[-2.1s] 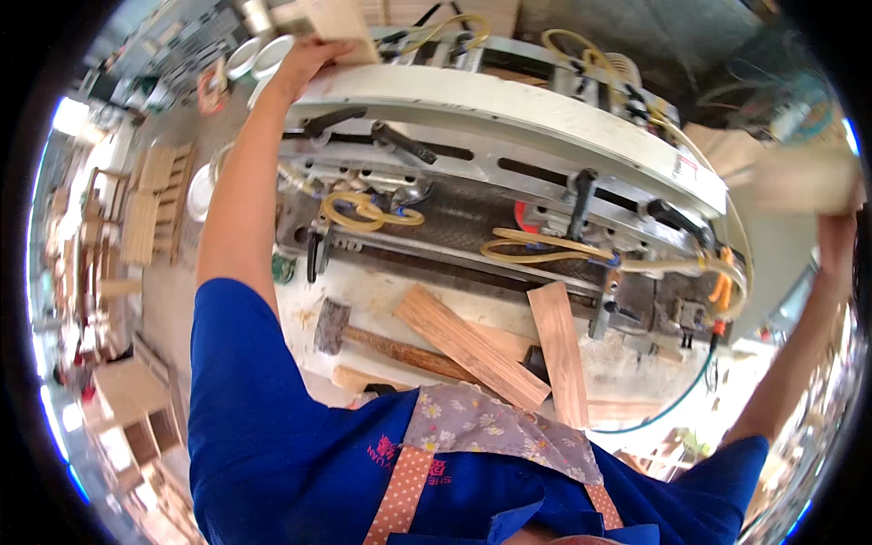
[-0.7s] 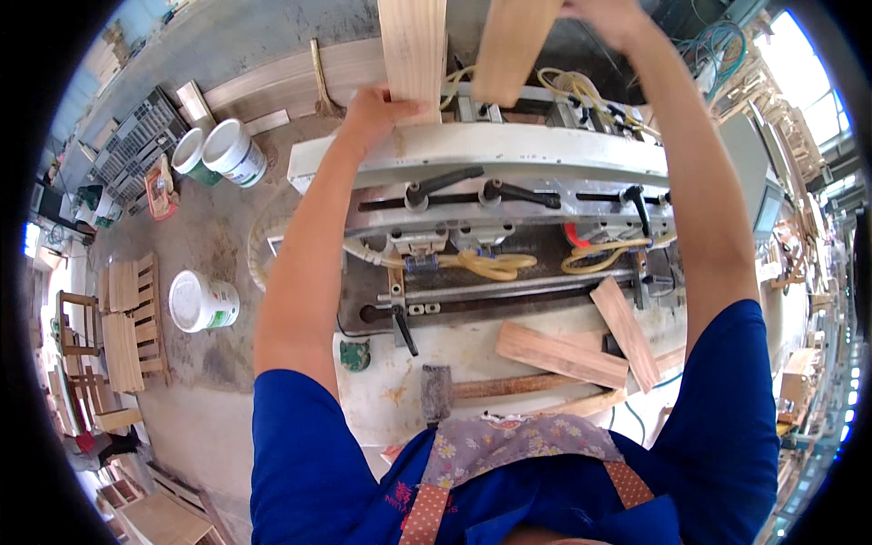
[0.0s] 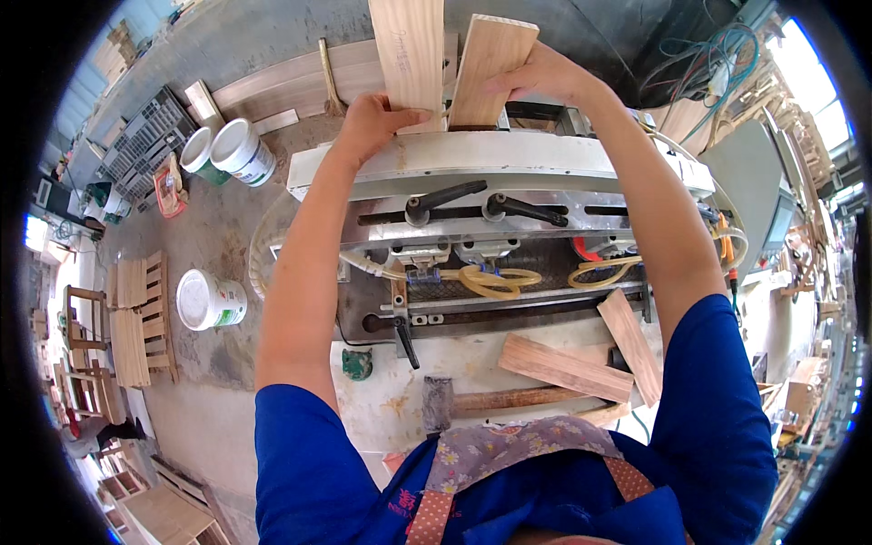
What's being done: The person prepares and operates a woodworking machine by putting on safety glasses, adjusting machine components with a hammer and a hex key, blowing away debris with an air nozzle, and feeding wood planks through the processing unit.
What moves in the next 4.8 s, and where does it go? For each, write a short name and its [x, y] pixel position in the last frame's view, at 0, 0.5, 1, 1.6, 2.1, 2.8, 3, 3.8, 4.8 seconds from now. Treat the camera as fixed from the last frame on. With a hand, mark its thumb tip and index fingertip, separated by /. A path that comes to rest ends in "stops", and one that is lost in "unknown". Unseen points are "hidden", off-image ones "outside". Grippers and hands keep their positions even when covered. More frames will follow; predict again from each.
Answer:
long pale wooden board: [409, 57] [403, 54] [402, 51] [400, 55] [403, 52] [408, 63] [409, 66] [400, 89] [400, 89]
short wide wooden board: [490, 72] [469, 84] stops
left hand: [424, 118]/[415, 113] [418, 111]/[413, 103] [422, 118]/[421, 106] [418, 122]/[418, 111] [388, 10]/outside [435, 82]/[419, 53] [435, 89]/[420, 61] [264, 155]/[264, 137] [304, 346]/[323, 344]
right hand: [484, 90]/[482, 70] [467, 109]/[467, 95] [454, 108]/[453, 85] [454, 116]/[453, 86] [455, 111]/[453, 89] [457, 111]/[450, 87] [458, 112]/[450, 89] [458, 114]/[452, 93] [461, 10]/[446, 0]

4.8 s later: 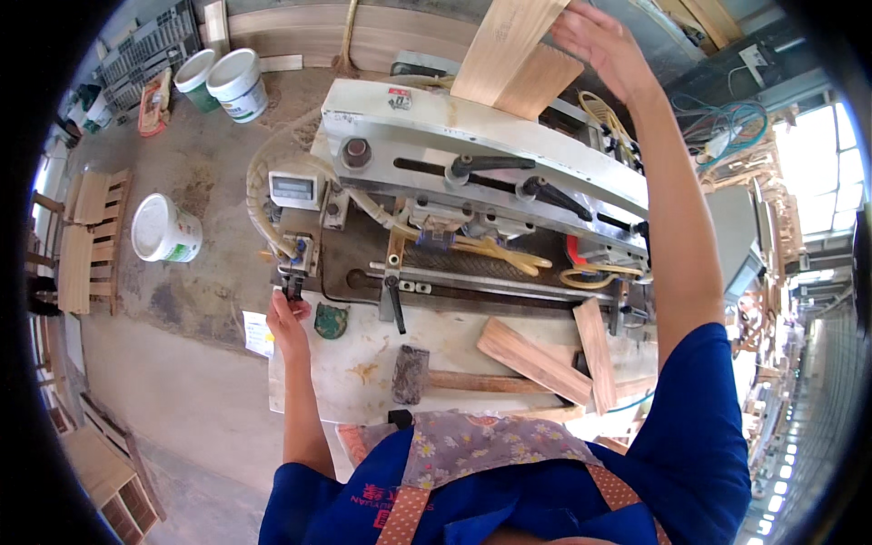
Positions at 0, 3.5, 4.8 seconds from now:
wooden-handled mallet: [456, 380] [456, 380] [680, 399]
wide brown grained plank: [535, 361] [535, 361] [560, 368]
left hand: [275, 292]/[294, 293] [262, 263]/[270, 255] [497, 363]/[524, 327]
right hand: [568, 16]/[550, 1] [622, 189]/[611, 158] [655, 410]/[655, 411]

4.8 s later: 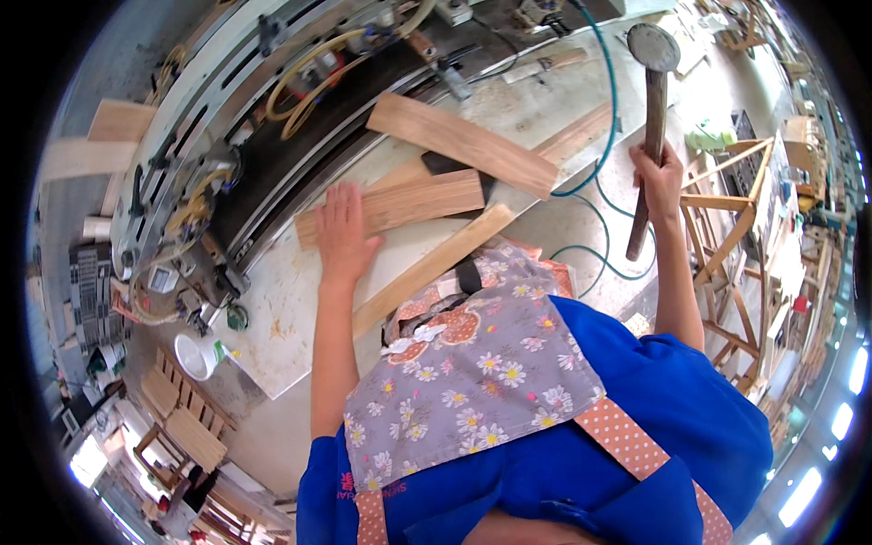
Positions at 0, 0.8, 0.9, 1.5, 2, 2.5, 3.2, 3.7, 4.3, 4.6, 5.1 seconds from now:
wooden-handled mallet: [654, 116] [647, 114] [645, 106] [641, 107] stops
wide brown grained plank: [395, 206] [425, 236] [429, 233] [418, 235] stops
narrow yellowish wood strip: [398, 176] [398, 176] [398, 176] [395, 194] [373, 237] [365, 262] [421, 275] [428, 248] [370, 213] [361, 182] [449, 185]
narrow pale wood strip: [575, 135] [575, 135] [575, 135] [575, 135] [575, 135] [575, 135] [575, 135] [570, 141] [514, 61] [435, 109] [547, 136]
left hand: [374, 239]/[354, 190] [392, 285]/[373, 247] [394, 287]/[372, 253] [368, 237]/[347, 205] [341, 281]/[334, 279] [313, 299]/[347, 308] [342, 318]/[371, 330] [361, 292]/[376, 302] [327, 305]/[357, 298] [368, 268]/[374, 264] [399, 211]/[379, 152]
right hand: [632, 152]/[636, 154] [635, 109]/[638, 118] [638, 111]/[641, 119] [633, 119]/[643, 118] [540, 142]/[538, 110] [508, 153]/[500, 134] [472, 211]/[466, 216] [564, 145]/[552, 131] [532, 102]/[526, 70] [437, 167]/[401, 136] [578, 134]/[562, 141]

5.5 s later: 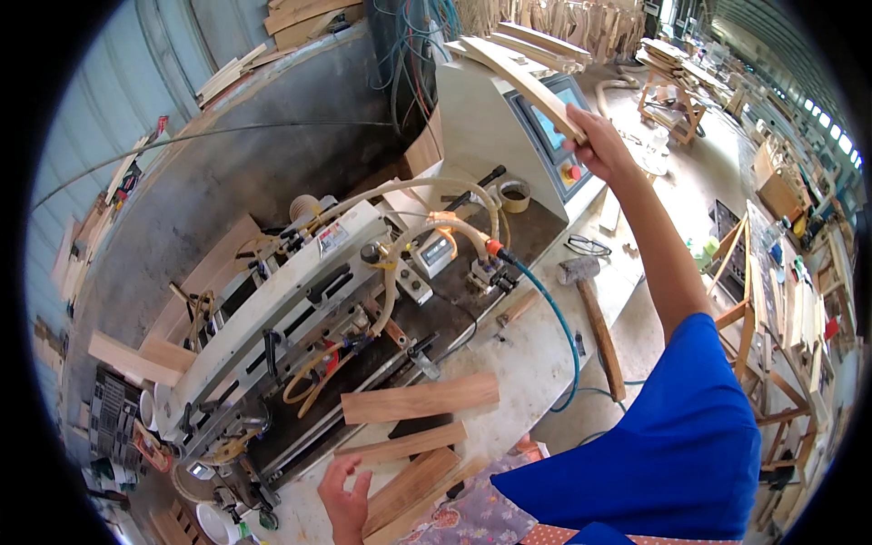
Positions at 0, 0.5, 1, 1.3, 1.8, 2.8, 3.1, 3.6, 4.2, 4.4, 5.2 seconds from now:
wide brown grained plank: [409, 488] [409, 488] [409, 488] [409, 488] [394, 501] [356, 521] outside [366, 541] [386, 481] [379, 482] [363, 470]
narrow yellowish wood strip: [402, 446] [402, 446] [402, 446] [402, 446] [402, 446] [360, 443] [325, 474] [293, 490] [303, 478] [306, 477] [295, 478]
narrow pale wood strip: [525, 86] [525, 51] [536, 49] hidden hidden hidden hidden hidden hidden hidden hidden
left hand: [366, 472]/[355, 459] [380, 489]/[374, 478] [393, 494]/[387, 485] [396, 497]/[391, 487] [386, 513]/[370, 500] [312, 543]/[309, 536] outside [315, 542]/[321, 536] [324, 483]/[328, 482] [324, 477]/[328, 477] [308, 483]/[313, 480]
right hand: [571, 106]/[559, 120] [556, 56]/[552, 62] [558, 53]/[554, 53] [555, 64]/[552, 71] [553, 246]/[513, 240] [418, 454]/[414, 435] [355, 480]/[362, 484] [374, 520]/[379, 502] [403, 480]/[415, 506] [395, 474]/[403, 508] [376, 480]/[391, 476]

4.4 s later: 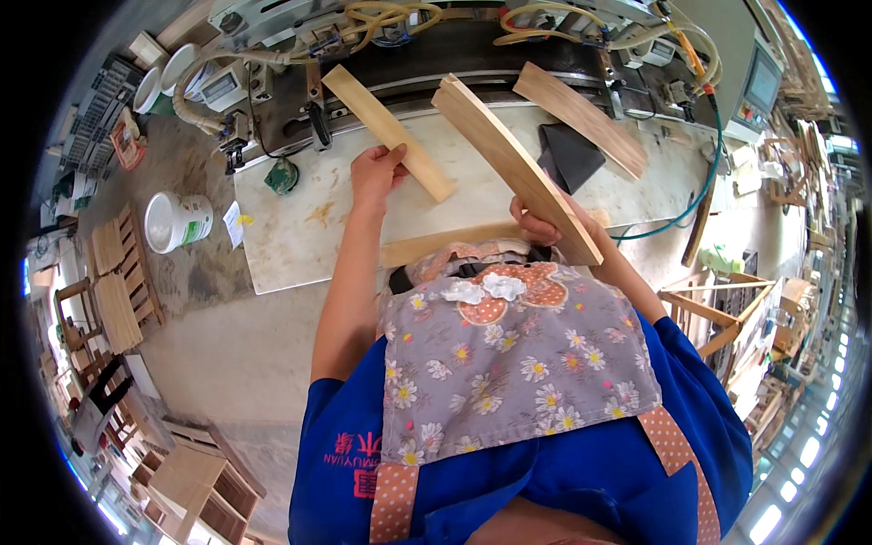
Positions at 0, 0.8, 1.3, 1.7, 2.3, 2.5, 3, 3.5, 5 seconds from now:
wide brown grained plank: [522, 169] [479, 155] [410, 109] [416, 109] [416, 109] [416, 109] [416, 109] [416, 109] [373, 101]
narrow yellowish wood strip: [388, 132] [369, 129] [353, 128] [341, 127] [338, 103] [341, 102] [336, 79] stops
left hand: [402, 146]/[401, 152] [372, 147]/[375, 149] [359, 157]/[363, 159] [345, 165]/[351, 168] [346, 183]/[341, 178] [345, 154]/[334, 131] [353, 128]/[356, 86] [348, 126]/[353, 100] [348, 122]/[357, 98]
right hand: [544, 171]/[522, 217] [495, 172]/[498, 181] [412, 170]/[407, 105] [367, 187]/[355, 126] [361, 144]/[352, 86] [359, 139]/[355, 84] [361, 143]/[357, 102] [367, 147]/[359, 104] [388, 144]/[381, 84]

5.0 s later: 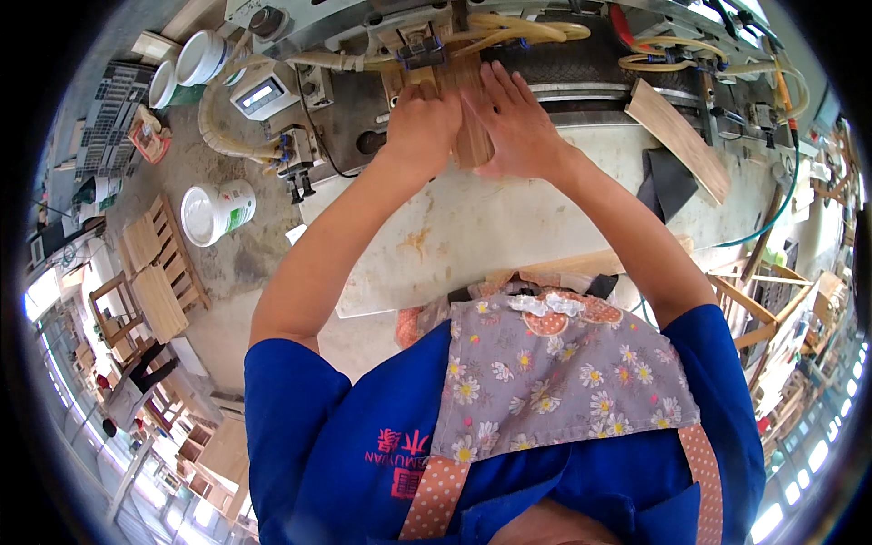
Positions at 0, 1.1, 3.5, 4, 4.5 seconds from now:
wide brown grained plank: [467, 112] [480, 108] [468, 160] [468, 160] [473, 151]
narrow yellowish wood strip: [422, 79] [425, 85] [423, 97] [417, 109] [420, 96]
left hand: [432, 131]/[442, 103] [433, 133]/[442, 100] [414, 138]/[418, 74] [413, 145]/[416, 92] [418, 149]/[422, 97]
right hand: [481, 158]/[472, 88] [478, 194]/[470, 140] [606, 232]/[614, 225] [540, 238]/[556, 209] [479, 233]/[513, 182]

